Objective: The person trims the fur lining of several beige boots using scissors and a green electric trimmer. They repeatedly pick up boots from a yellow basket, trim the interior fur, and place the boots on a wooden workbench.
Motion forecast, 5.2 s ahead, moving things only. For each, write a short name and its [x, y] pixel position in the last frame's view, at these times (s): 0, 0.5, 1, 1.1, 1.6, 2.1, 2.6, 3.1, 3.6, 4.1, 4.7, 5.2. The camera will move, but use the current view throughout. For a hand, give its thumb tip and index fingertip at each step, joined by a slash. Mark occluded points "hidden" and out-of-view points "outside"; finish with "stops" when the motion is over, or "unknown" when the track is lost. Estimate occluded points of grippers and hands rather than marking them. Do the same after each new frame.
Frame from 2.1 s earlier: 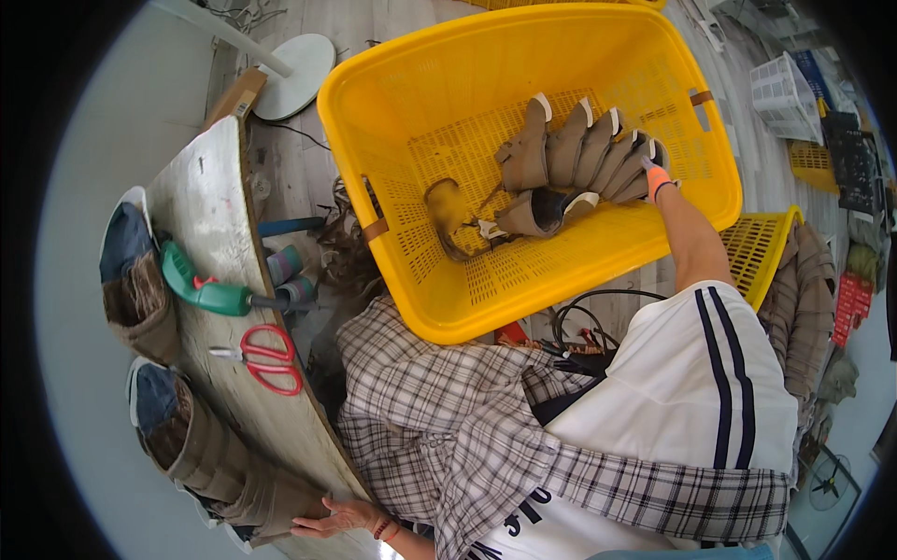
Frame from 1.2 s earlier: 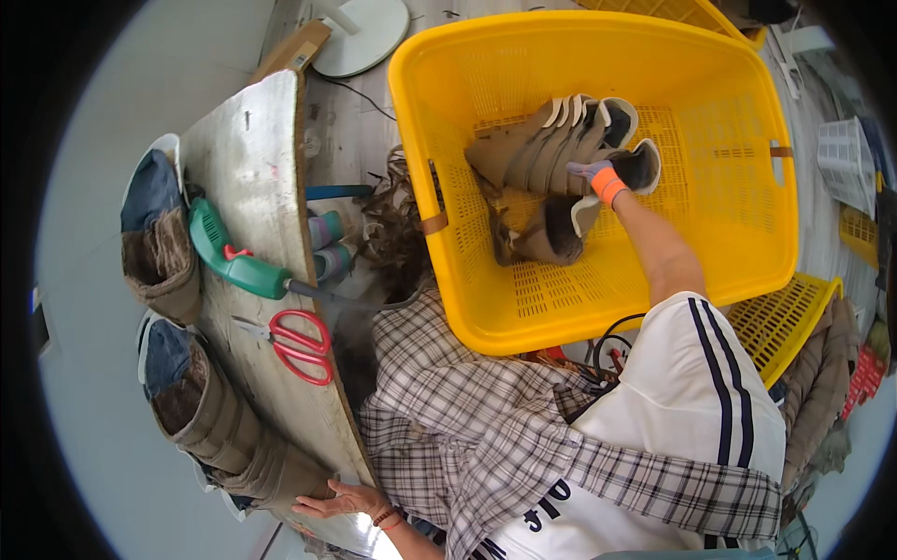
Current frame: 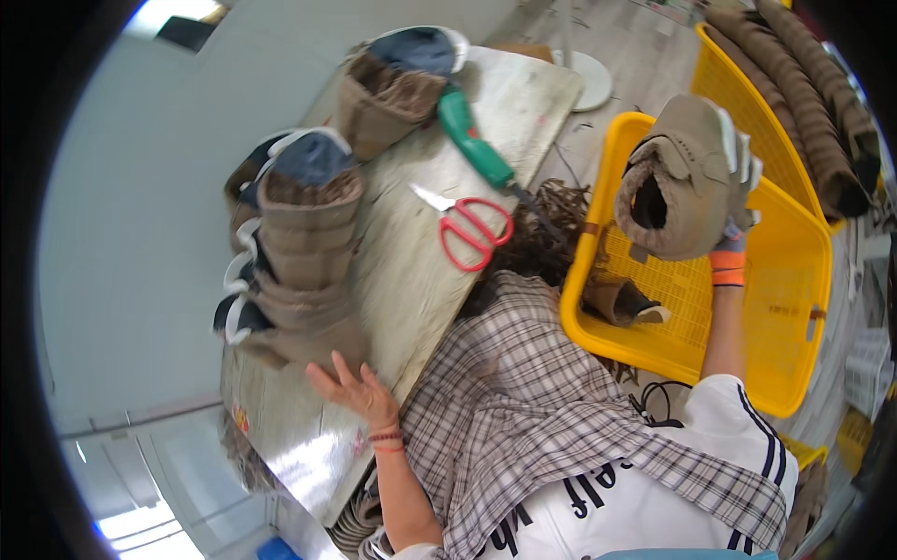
green electric trimmer: [472, 137] [472, 137] [472, 137] [472, 137] [472, 137] [472, 137] [472, 137] [514, 117] [555, 130] [402, 437] [422, 451] [421, 471]
nested stack of beige boots: [694, 175] [403, 238] [386, 245] [387, 243] [421, 209] stops
beige fur-lined boot: [617, 300] [617, 300] [617, 300] [617, 300] [648, 271] [417, 224] [279, 381] [335, 397] [310, 441] [322, 459] [358, 438] [361, 450]
beige fur-lined boot: [670, 189] [355, 331] [346, 339] [350, 336] [358, 337] stops
left hand: [362, 367]/[333, 355] [315, 378]/[287, 364] [389, 400]/[340, 389] [387, 399]/[335, 389] [395, 407]/[345, 394] [387, 393]/[383, 364] [345, 453]/[335, 446] [361, 428]/[361, 424] [298, 475]/[304, 463] [301, 504]/[296, 486] [324, 477]/[325, 461] [331, 487]/[329, 471]
right hand: [721, 216]/[713, 206] [426, 233]/[426, 215] [630, 183]/[627, 180] [629, 259]/[630, 255] [661, 254]/[658, 253] [501, 296]/[499, 303] [512, 154]/[518, 145] [517, 122]/[526, 118] [570, 147]/[572, 134] [455, 392]/[430, 362] [474, 397]/[437, 378] [470, 421]/[435, 403]

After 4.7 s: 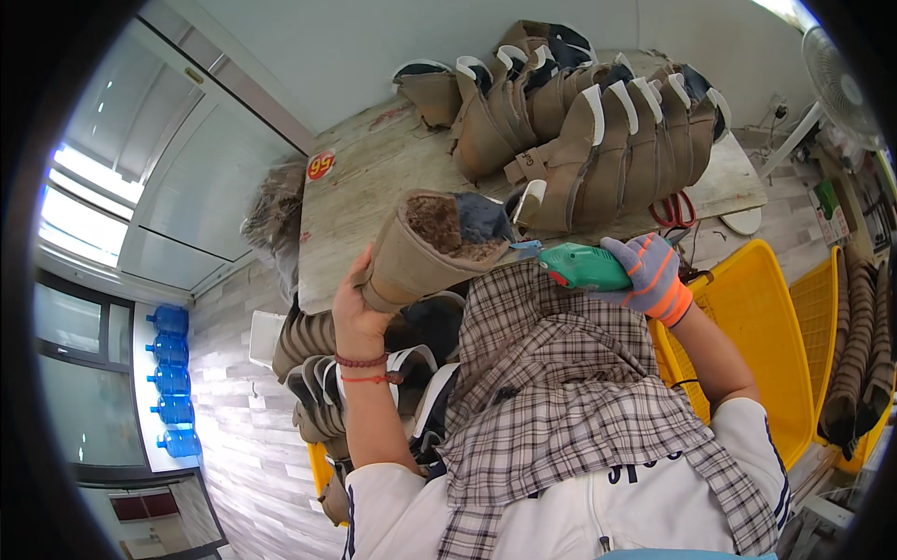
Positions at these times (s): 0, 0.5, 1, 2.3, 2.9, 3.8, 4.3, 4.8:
green electric trimmer: [583, 267] [566, 285] [525, 282] [526, 197] [639, 198] [610, 237] [580, 256] [558, 268]
beige fur-lined boot: [437, 248] [435, 257] [398, 229] [415, 171] [370, 183] hidden hidden [338, 198]
beige fur-lined boot: [558, 171] [558, 171] [558, 171] [558, 171] [558, 171] [410, 193] [421, 212] [430, 217]
left hand: [364, 252]/[384, 236] [365, 263]/[386, 244] [343, 279]/[359, 244] [470, 258]/[467, 241] [394, 220]/[376, 209] [326, 219]/[348, 194] [327, 227]/[349, 203] [339, 231]/[361, 208]
right hand: [597, 292]/[609, 238] [578, 307]/[590, 256] [546, 311]/[556, 257] [531, 253]/[549, 216] [640, 233]/[642, 233] [603, 274]/[624, 234] [580, 287]/[603, 241] [561, 297]/[579, 249]

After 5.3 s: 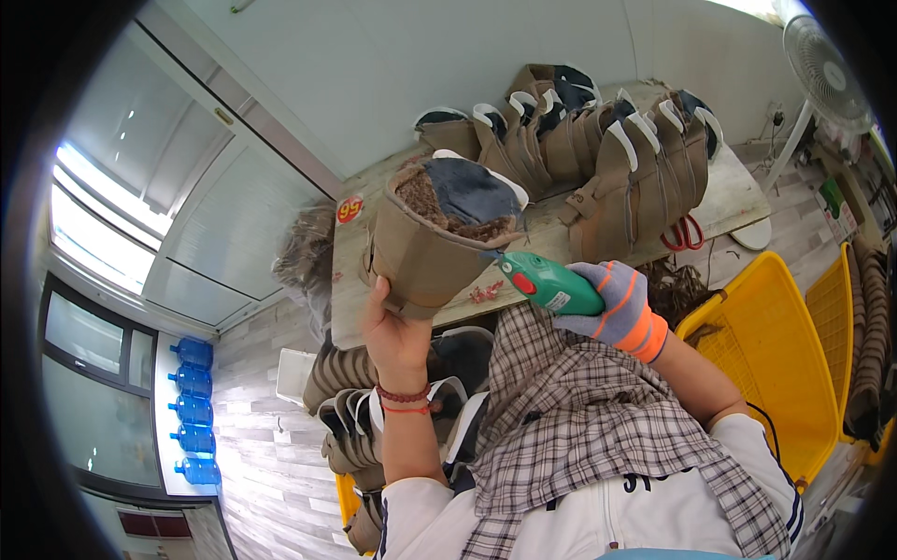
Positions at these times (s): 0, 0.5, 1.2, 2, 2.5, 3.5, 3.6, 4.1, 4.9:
green electric trimmer: [549, 283] [541, 259] [552, 232] [638, 217] [648, 247] [574, 280] [574, 283] stops
beige fur-lined boot: [442, 235] [426, 225] [436, 199] [411, 196] [412, 172] stops
beige fur-lined boot: [495, 151] [495, 151] [495, 151] [495, 151] [498, 169] [413, 232] [419, 235] [450, 244] [455, 244]
left hand: [378, 283]/[385, 250] [428, 291]/[417, 260] [487, 295]/[489, 281] [428, 268]/[419, 252] [501, 212]/[487, 210] [329, 252]/[344, 232] [334, 255]/[349, 232] [364, 260]/[379, 237] [364, 266]/[380, 240]
right hand: [558, 321]/[570, 274] [551, 303]/[560, 256] [559, 273]/[568, 243] [634, 239]/[638, 234] [647, 270]/[652, 267] [579, 313]/[596, 270] [579, 317]/[597, 274] [572, 323]/[588, 276] [580, 321]/[595, 273]

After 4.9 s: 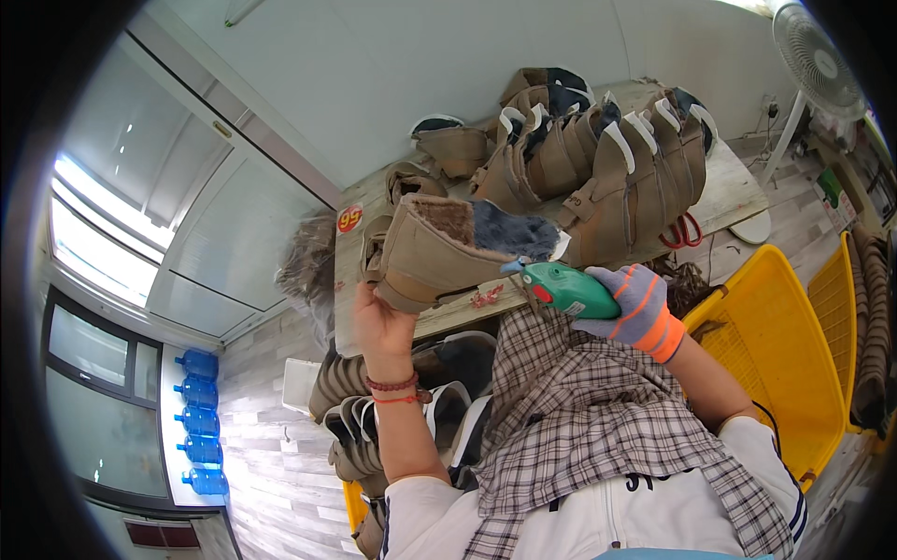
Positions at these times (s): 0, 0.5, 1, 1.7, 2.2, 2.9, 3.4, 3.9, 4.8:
green electric trimmer: [569, 291] [546, 280] [530, 262] [537, 232] [544, 214] [620, 242] [630, 261] [619, 270] [591, 288]
beige fur-lined boot: [451, 252] [433, 235] [412, 220] [421, 192] [454, 202] [339, 203] [361, 206] stops
beige fur-lined boot: [502, 168] [502, 168] [502, 168] [502, 168] [502, 168] [502, 168] [495, 171] [477, 190] [461, 253]
left hand: [365, 275]/[380, 249] [371, 290]/[379, 253] [411, 299]/[405, 259] [463, 294]/[467, 281] [485, 317]/[493, 306] [338, 225]/[334, 217] [501, 224]/[492, 220] [451, 225]/[440, 219] [376, 270]/[388, 258]
right hand: [579, 323]/[592, 275] [555, 319]/[563, 267] [542, 304]/[550, 254] [544, 275]/[554, 240] [557, 246]/[555, 239] [627, 274]/[633, 262] [630, 288]/[638, 277] [619, 298]/[628, 280] [598, 317]/[616, 273]

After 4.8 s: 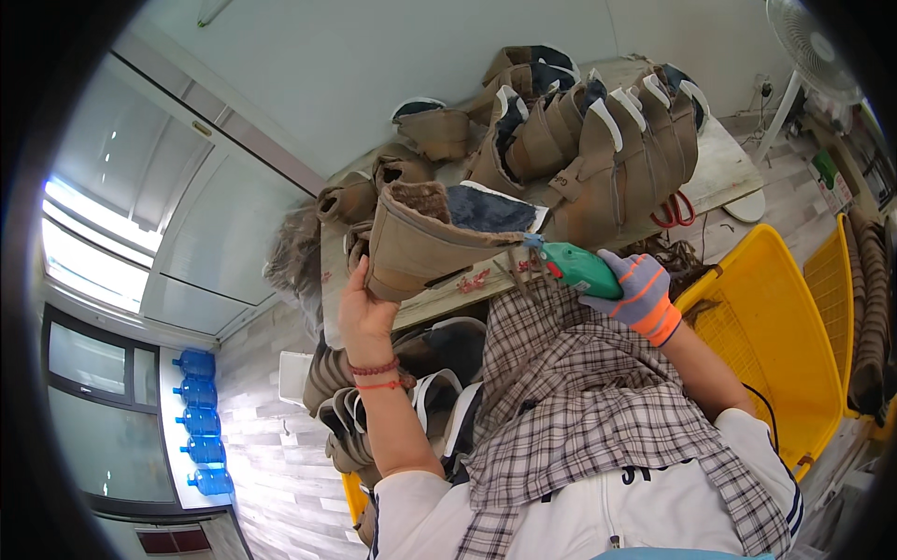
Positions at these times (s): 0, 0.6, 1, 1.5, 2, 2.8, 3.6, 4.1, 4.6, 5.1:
green electric trimmer: [580, 269] [559, 277] [539, 272] [522, 255] [519, 240] [522, 211] [618, 226] [612, 243] [567, 270] [562, 274]
beige fur-lined boot: [442, 238] [448, 240] [401, 231] [296, 211] [363, 196] [411, 202] [360, 148] stops
beige fur-lined boot: [496, 147] [496, 147] [496, 147] [496, 147] [496, 147] [496, 147] [496, 147] [437, 166] [428, 230] [448, 234]
left hand: [360, 259]/[371, 245] [370, 265]/[380, 248] [363, 288]/[367, 258] [394, 301]/[375, 266] [434, 292]/[426, 274] [467, 307]/[474, 290] [461, 208]/[448, 204] [379, 182]/[392, 174] [350, 249]/[364, 237] [369, 251]/[384, 240]
right hand: [588, 298]/[606, 253] [568, 305]/[580, 260] [549, 307]/[557, 258] [532, 300]/[539, 245] [532, 284]/[537, 230] [539, 241]/[537, 231] [621, 253]/[626, 245] [612, 274]/[625, 249] [574, 303]/[593, 258] [569, 308]/[586, 262]

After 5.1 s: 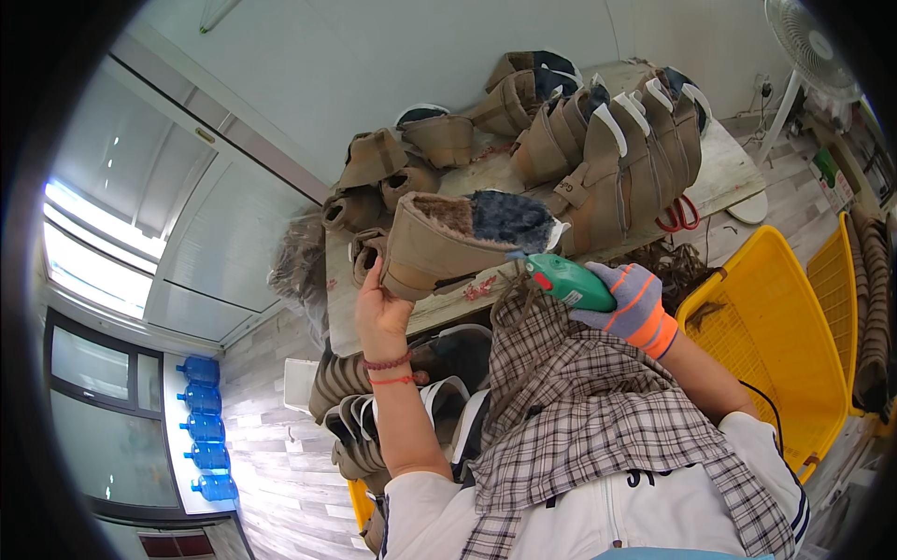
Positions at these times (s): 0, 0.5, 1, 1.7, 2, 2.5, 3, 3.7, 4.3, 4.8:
green electric trimmer: [569, 281] [552, 276] [533, 260] [525, 237] [532, 222] [535, 201] [639, 211] [629, 235] [592, 238] [588, 254]
beige fur-lined boot: [455, 242] [456, 236] [445, 226] [416, 217] [435, 218] [450, 240] [374, 179] [431, 193] hidden hidden
beige fur-lined boot: [538, 150] [538, 150] [538, 150] [538, 150] [538, 150] [538, 150] [538, 150] [502, 145] [447, 193] [470, 208]
left hand: [375, 259]/[390, 248] [381, 268]/[393, 245] [401, 285]/[403, 251] [459, 295]/[454, 280] [481, 303]/[481, 289] [496, 325]/[496, 316] [413, 216]/[403, 202] [484, 152]/[485, 142] [364, 214]/[376, 198] [383, 225]/[398, 209]
right hand: [577, 315]/[592, 269] [561, 311]/[573, 262] [547, 302]/[553, 252] [535, 278]/[550, 238] [542, 255]/[548, 241] [543, 228]/[546, 225] [642, 241]/[645, 237] [628, 263]/[638, 249] [598, 274]/[620, 227] [594, 288]/[615, 239]

